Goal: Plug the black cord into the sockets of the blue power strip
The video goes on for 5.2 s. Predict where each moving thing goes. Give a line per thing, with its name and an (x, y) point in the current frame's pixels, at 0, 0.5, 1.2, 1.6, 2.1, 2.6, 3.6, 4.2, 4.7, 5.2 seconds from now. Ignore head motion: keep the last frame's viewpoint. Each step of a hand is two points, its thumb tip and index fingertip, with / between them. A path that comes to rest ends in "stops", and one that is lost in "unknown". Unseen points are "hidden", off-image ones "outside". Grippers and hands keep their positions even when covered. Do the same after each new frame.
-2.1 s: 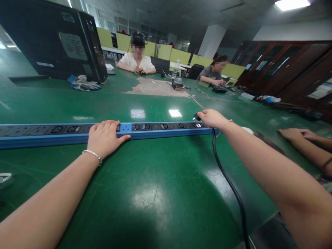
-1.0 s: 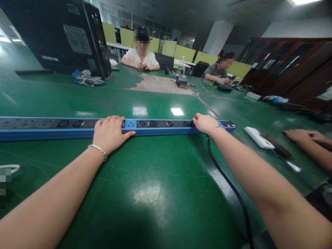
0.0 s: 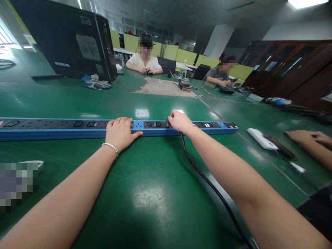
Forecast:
black power cord with plug: (169, 122) (166, 123) (167, 123) (169, 106) (139, 121) (140, 124) (140, 126) (96, 115) (99, 123) (101, 124)
right hand: (170, 117)/(170, 119) (166, 118)/(167, 118) (166, 120)/(166, 120) (167, 105)/(169, 107) (139, 118)/(139, 118) (141, 119)/(141, 119) (162, 126)/(160, 122) (160, 129)/(158, 123) stops

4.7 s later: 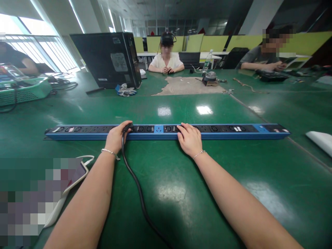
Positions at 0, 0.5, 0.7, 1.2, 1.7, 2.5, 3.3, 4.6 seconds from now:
black power cord with plug: (127, 128) (128, 129) (118, 121) (156, 126) (158, 129) (171, 122) (187, 128) (197, 111)
left hand: (130, 129)/(131, 122) (131, 131)/(132, 125) (124, 124)/(123, 117) (157, 128)/(158, 121) (160, 131)/(161, 125) (173, 124)/(174, 116) (188, 129)/(189, 123) (186, 135)/(183, 126)
right hand: (179, 133)/(177, 127) (179, 133)/(177, 127) (179, 133)/(177, 127) (179, 133)/(177, 127) (188, 131)/(183, 125) (204, 135)/(203, 127) (204, 135)/(202, 128) (200, 112)/(202, 113)

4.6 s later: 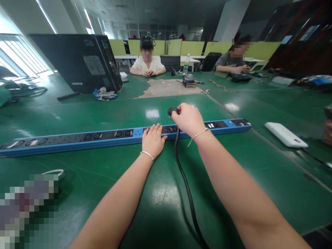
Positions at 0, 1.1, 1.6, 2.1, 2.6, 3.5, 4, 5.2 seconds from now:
black power cord with plug: (173, 111) (201, 126) (224, 109) (226, 122) (224, 124) (232, 122) (232, 123) (224, 123)
right hand: (175, 112)/(178, 113) (203, 126)/(204, 129) (227, 111)/(225, 112) (229, 122)/(228, 121) (226, 124)/(227, 123) (235, 122)/(235, 120) (234, 124)/(234, 123) (228, 123)/(227, 123)

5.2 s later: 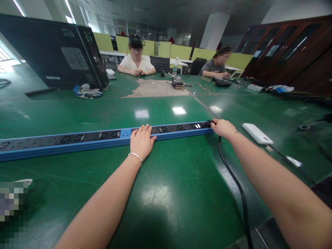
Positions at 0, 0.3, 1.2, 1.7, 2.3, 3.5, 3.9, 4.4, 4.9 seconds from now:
black power cord with plug: (209, 124) (209, 125) (189, 124) (188, 126) (169, 125) (154, 129) (158, 131) (156, 130) (118, 125)
right hand: (212, 124)/(212, 124) (212, 125)/(212, 126) (192, 124)/(192, 125) (190, 127)/(191, 128) (171, 124)/(170, 122) (154, 128)/(155, 127) (171, 129)/(170, 125) (170, 131)/(167, 127) (170, 132)/(167, 126)

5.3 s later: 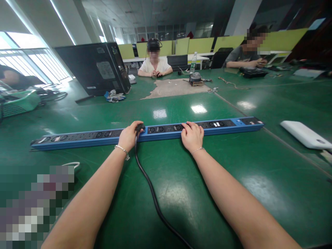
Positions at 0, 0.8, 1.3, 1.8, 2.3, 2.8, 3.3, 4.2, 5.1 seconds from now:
black power cord with plug: (139, 128) (142, 131) (119, 122) (113, 131) (113, 134) (124, 125) (140, 130) (165, 125) (170, 129)
left hand: (142, 129)/(142, 123) (144, 132)/(144, 126) (122, 124)/(118, 118) (116, 132)/(115, 125) (117, 134)/(116, 128) (127, 128)/(124, 121) (143, 132)/(142, 126) (168, 127)/(166, 121) (173, 129)/(171, 125)
right hand: (184, 129)/(182, 124) (184, 129)/(181, 125) (184, 129)/(182, 125) (184, 130)/(182, 125) (184, 129)/(182, 125) (184, 129)/(182, 125) (184, 129)/(182, 125) (192, 127)/(190, 124) (200, 128)/(195, 120)

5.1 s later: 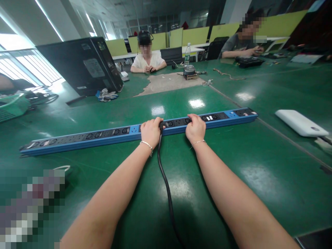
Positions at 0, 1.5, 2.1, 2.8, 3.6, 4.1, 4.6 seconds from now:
black power cord with plug: (162, 126) (200, 117) (199, 117) (198, 116) (225, 113) (223, 114) (238, 110)
left hand: (165, 126)/(163, 121) (201, 117)/(198, 112) (196, 119)/(194, 115) (165, 130)/(158, 121) stops
right hand: (193, 123)/(187, 115) (207, 122)/(202, 115) (199, 116)/(197, 116) (199, 114)/(203, 115) (223, 111)/(226, 112) (223, 113)/(226, 113) (241, 107)/(241, 109)

